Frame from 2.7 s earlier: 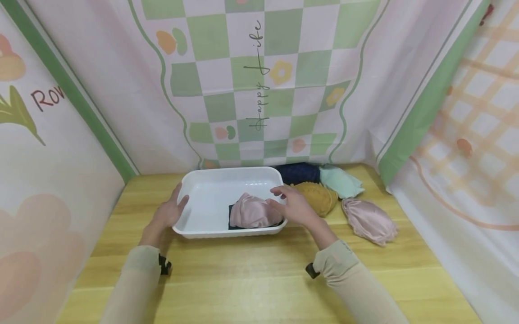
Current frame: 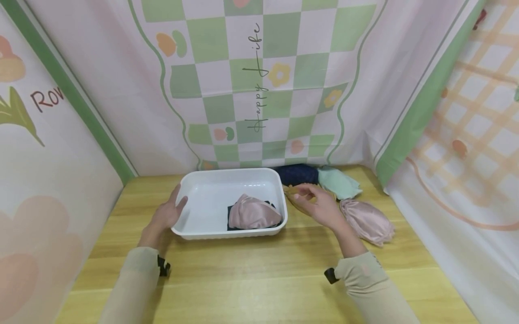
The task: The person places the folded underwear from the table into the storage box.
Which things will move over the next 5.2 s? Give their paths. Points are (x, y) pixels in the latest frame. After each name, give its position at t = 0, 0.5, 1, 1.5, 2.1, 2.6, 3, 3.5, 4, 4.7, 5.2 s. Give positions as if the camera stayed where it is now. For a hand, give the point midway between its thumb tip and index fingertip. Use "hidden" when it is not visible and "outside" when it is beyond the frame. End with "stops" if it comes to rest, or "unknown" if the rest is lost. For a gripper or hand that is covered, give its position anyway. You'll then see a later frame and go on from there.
right hand: (306, 192) (313, 193) (319, 192) (324, 192) (330, 192) (334, 192) (333, 190) (330, 190) (330, 191) stops

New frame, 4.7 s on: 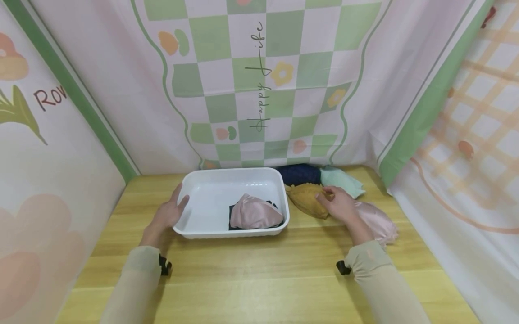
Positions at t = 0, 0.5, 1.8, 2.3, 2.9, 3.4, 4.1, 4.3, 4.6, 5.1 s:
mustard yellow folded bra: (310, 200) (310, 200) (307, 197) (307, 196) (310, 189) (312, 185) (308, 180) (307, 179) (305, 178) (301, 175)
right hand: (331, 191) (329, 193) (327, 201) (327, 202) (327, 200) (327, 193) (324, 190) (322, 190) (320, 189) (316, 186)

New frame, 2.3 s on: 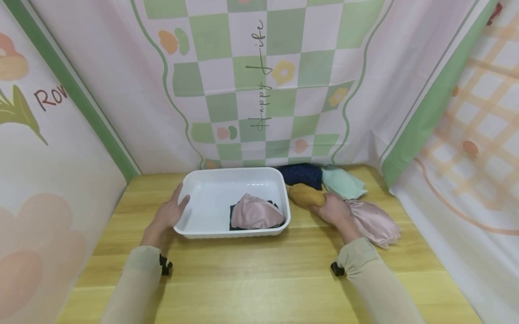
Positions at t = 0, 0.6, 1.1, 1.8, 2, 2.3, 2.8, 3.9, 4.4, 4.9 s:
mustard yellow folded bra: (308, 196) (311, 189) (313, 185) (310, 179) (308, 179) (306, 178) (302, 175) (288, 172) (281, 174) (274, 175)
right hand: (328, 202) (328, 200) (329, 193) (326, 190) (324, 190) (322, 189) (317, 186) (304, 185) (299, 185) (293, 185)

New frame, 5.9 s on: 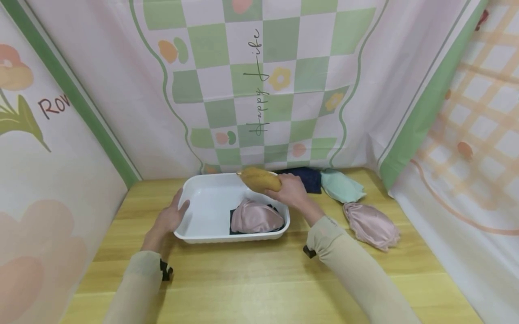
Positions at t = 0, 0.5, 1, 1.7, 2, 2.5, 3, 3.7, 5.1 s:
mustard yellow folded bra: (260, 180) (255, 183) (254, 188) (255, 190) stops
right hand: (281, 188) (276, 189) (274, 191) (276, 189) (279, 187) (284, 184) (289, 183) (295, 182) (308, 183)

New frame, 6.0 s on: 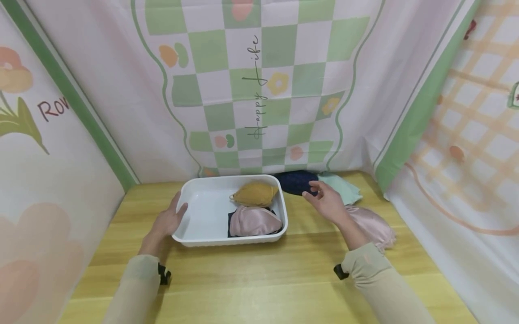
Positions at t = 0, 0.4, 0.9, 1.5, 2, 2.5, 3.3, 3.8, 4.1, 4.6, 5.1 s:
right hand: (317, 187) (322, 186) (327, 187) (336, 189) (345, 190) (353, 192) (366, 196) (371, 198) (375, 200) (377, 202) (380, 206)

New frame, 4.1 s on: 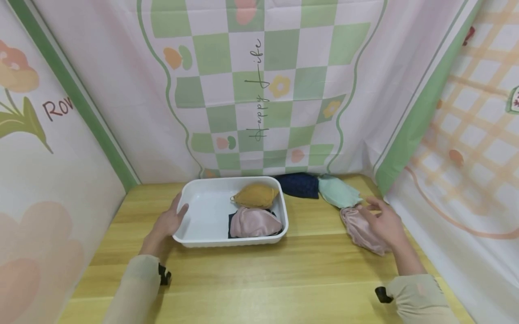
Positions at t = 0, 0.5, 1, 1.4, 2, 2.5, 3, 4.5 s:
pink satin folded bra: (364, 229) (364, 229) (364, 229) (364, 229) (365, 227) (365, 227) (363, 227) (357, 221)
right hand: (375, 202) (377, 205) (380, 208) (381, 213) (381, 224) (382, 227) (380, 228) (371, 227)

